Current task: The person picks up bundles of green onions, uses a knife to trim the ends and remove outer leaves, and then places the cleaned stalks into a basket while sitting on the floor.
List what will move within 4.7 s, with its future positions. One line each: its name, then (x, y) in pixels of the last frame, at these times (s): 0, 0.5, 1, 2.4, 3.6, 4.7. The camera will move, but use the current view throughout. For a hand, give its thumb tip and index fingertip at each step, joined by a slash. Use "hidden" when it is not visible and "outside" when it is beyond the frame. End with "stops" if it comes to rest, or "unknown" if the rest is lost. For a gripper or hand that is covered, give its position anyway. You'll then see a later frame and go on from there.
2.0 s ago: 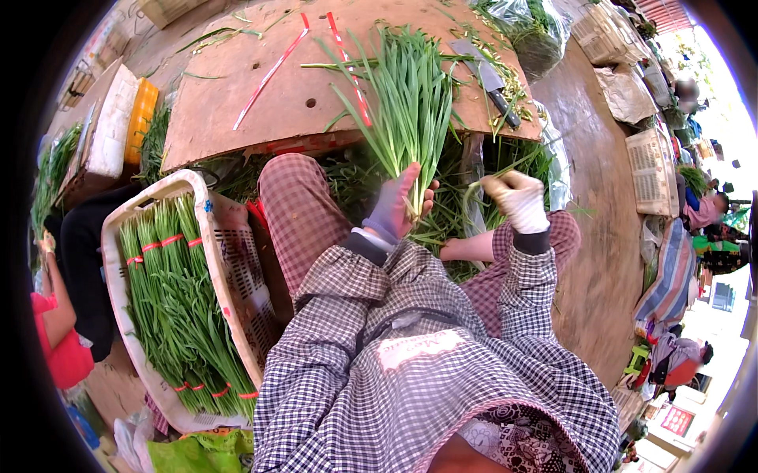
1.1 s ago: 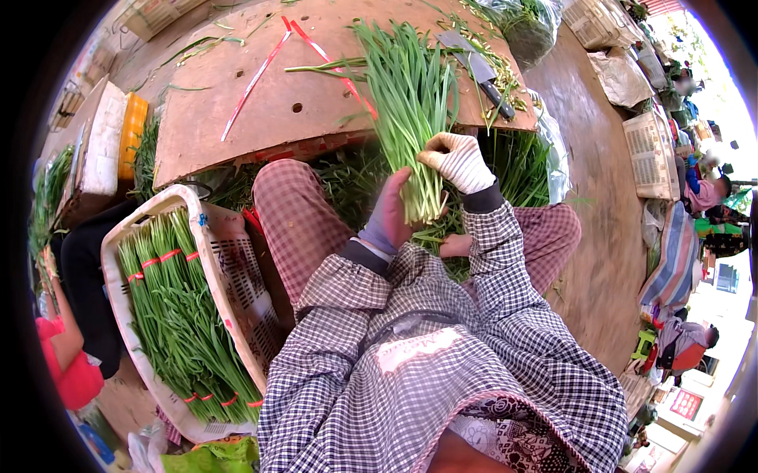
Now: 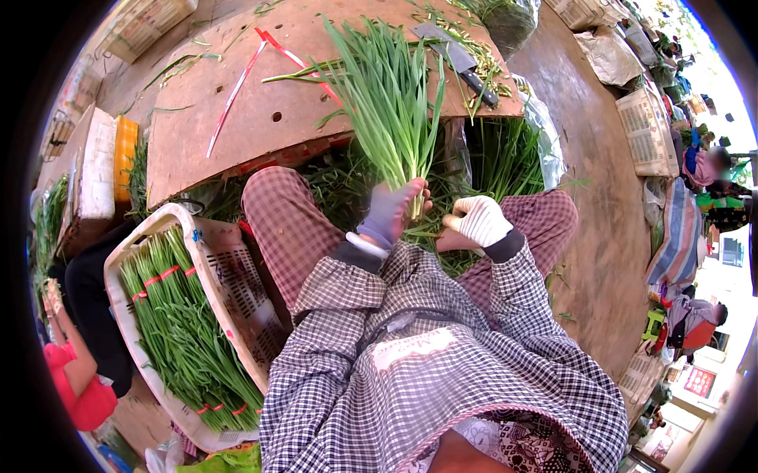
left hand: (417, 180)/(419, 178) (426, 180)/(422, 173) (394, 167)/(418, 166) (397, 182)/(417, 177) (391, 174)/(421, 173) (388, 174)/(420, 173)
right hand: (449, 220)/(455, 218) (392, 173)/(407, 165) (395, 173)/(402, 166) (422, 177)/(422, 185) (452, 157)/(453, 164) (425, 180)/(431, 182)

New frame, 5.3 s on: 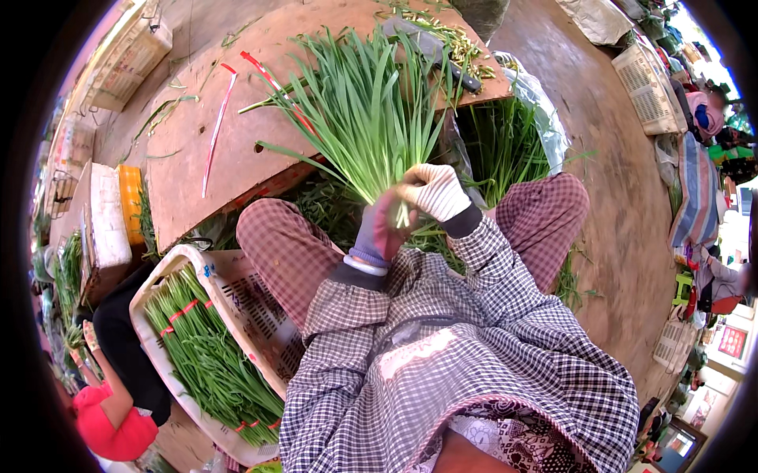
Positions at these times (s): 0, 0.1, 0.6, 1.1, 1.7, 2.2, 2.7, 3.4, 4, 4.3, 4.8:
bunch of green onions: (373, 124) (373, 122) (366, 114) (382, 124) (372, 119) (398, 101) (424, 108) (420, 114) (413, 145) (416, 156) (417, 177)
left hand: (394, 190)/(407, 182) (394, 191)/(410, 184) (391, 187)/(404, 183) (377, 178)/(417, 177) (394, 184)/(416, 182) (410, 199)/(398, 183) (416, 208)/(400, 187) (393, 208)/(380, 193) (374, 239)/(353, 210) (370, 246)/(349, 220) (339, 260)/(330, 222)
right hand: (400, 190)/(403, 186) (395, 197)/(397, 194) (406, 164)/(405, 155) (438, 236)/(440, 234) (421, 226)/(427, 232) (385, 207)/(392, 175) (398, 195)/(395, 181) (439, 123)/(448, 120) (495, 99)/(499, 97) (554, 97)/(551, 94) (475, 137)/(474, 139)

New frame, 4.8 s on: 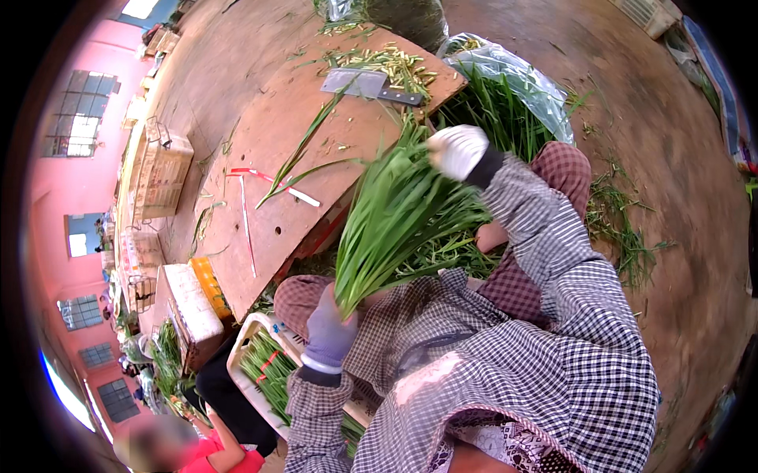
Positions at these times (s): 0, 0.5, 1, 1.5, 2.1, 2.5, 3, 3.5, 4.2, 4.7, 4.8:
bunch of green onions: (391, 219) (393, 234) (368, 222) (370, 223) (318, 188) (273, 94) (299, 140) (294, 150) stops
red tie strip: (278, 183) (278, 183) (278, 183) (278, 183) (278, 183) (278, 183) (278, 183) (272, 218) (284, 227) stops
left hand: (351, 308)/(333, 282) (318, 303)/(308, 275) (319, 293)/(306, 262) (307, 309)/(293, 276) (265, 276)/(253, 253) (246, 195)/(240, 181) (271, 224)/(262, 213) (275, 238)/(255, 220) (296, 206)/(262, 189) stops
right hand: (435, 153)/(438, 153) (499, 123)/(503, 120) (411, 215)/(417, 211) (438, 196)/(432, 184) (497, 145)/(509, 148) (465, 172)/(476, 172) (336, 201)/(336, 192) (312, 236)/(312, 223) (331, 163)/(320, 146) (392, 128)/(394, 121) (418, 117)/(422, 112)

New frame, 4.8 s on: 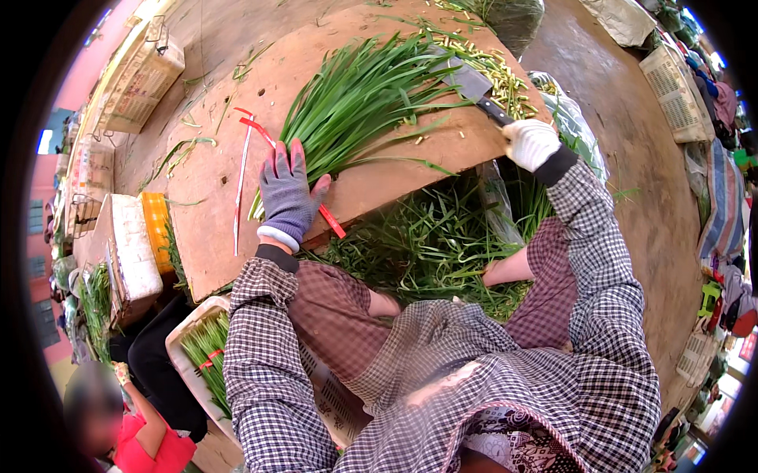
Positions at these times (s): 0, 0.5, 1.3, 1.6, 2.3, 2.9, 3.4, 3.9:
bunch of green onions: hidden hidden hidden hidden hidden (551, 208) (513, 202) (494, 207)
left hand: (327, 177)/(296, 140) (233, 183)/(224, 165) (229, 204)/(229, 193) (342, 200)/(317, 169) (550, 218)/(532, 228) (557, 215)/(553, 220) (519, 229)/(514, 234) (515, 236)/(495, 241)
right hand: (509, 144)/(513, 141) (572, 188)/(576, 185) (585, 195)/(587, 193) (606, 215)/(608, 214) (541, 246)/(554, 238) (533, 241)/(534, 236) (540, 247)/(536, 240) (520, 259)/(527, 255)

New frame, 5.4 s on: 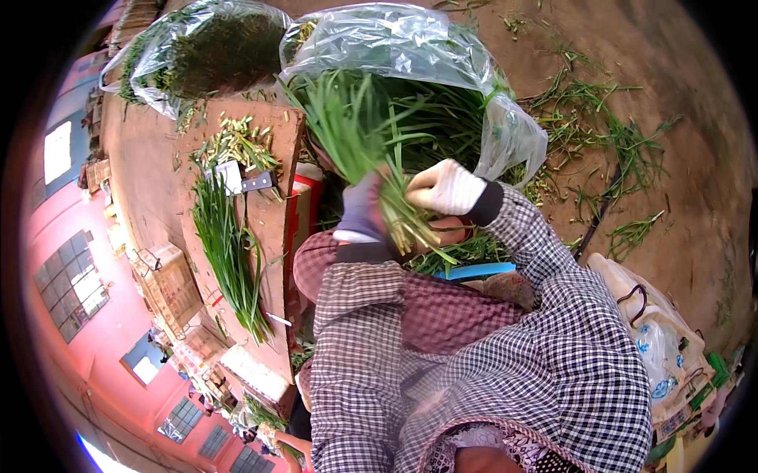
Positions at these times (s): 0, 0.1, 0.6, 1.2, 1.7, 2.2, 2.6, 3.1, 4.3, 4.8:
bunch of green onions: (367, 160) (357, 178) (465, 108) (120, 261) (139, 249) (150, 297) (260, 386) (335, 379) (353, 380) (354, 377)
left hand: (382, 166)/(394, 168) (362, 172)/(380, 170) (464, 224)/(414, 166) (107, 292)/(92, 265) (135, 275)/(130, 250) (129, 320)/(123, 302) (242, 409)/(238, 401) (333, 399)/(333, 387) (336, 421)/(340, 406) (340, 412)/(338, 403)
right hand: (419, 190)/(415, 188) (436, 174)/(434, 172) (428, 197)/(428, 160) (189, 286)/(178, 245) (166, 260)/(160, 229) (219, 294)/(186, 271) (310, 327)/(299, 319) (320, 327)/(307, 317) (340, 292)/(344, 283) (325, 298)/(326, 288)

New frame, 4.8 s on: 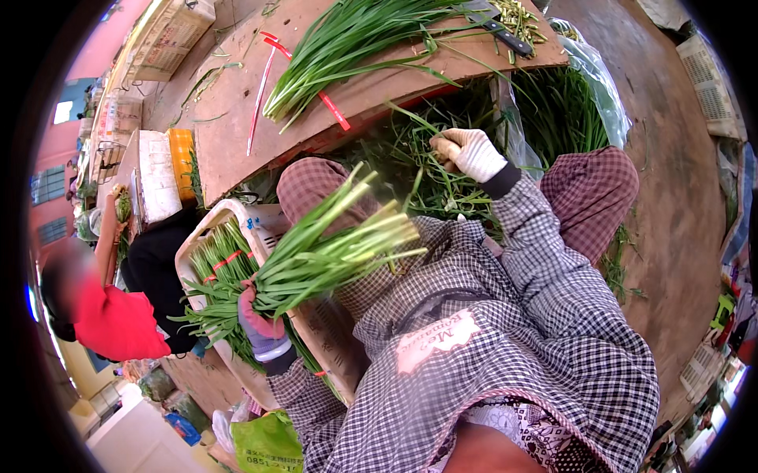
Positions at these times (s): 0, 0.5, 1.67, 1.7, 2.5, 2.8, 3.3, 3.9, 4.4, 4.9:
bunch of green onions: (308, 263) (288, 231) (296, 220) (299, 220) (281, 228) (289, 230) (295, 227) (296, 222) stops
left hand: (248, 293)/(252, 280) (250, 260)/(255, 248) (252, 249)/(256, 238) (253, 246)/(256, 236) (246, 261)/(251, 249) (249, 262)/(253, 251) (260, 259)/(261, 250) (260, 252)/(264, 240) stops
right hand: (430, 147)/(427, 144) (478, 172)/(481, 160) (382, 184)/(392, 174) (369, 191)/(377, 181) (418, 176)/(416, 134) (347, 168)/(344, 161) (377, 191)/(366, 181) (362, 168)/(369, 165) (385, 202)/(379, 199) (374, 183)/(367, 168)

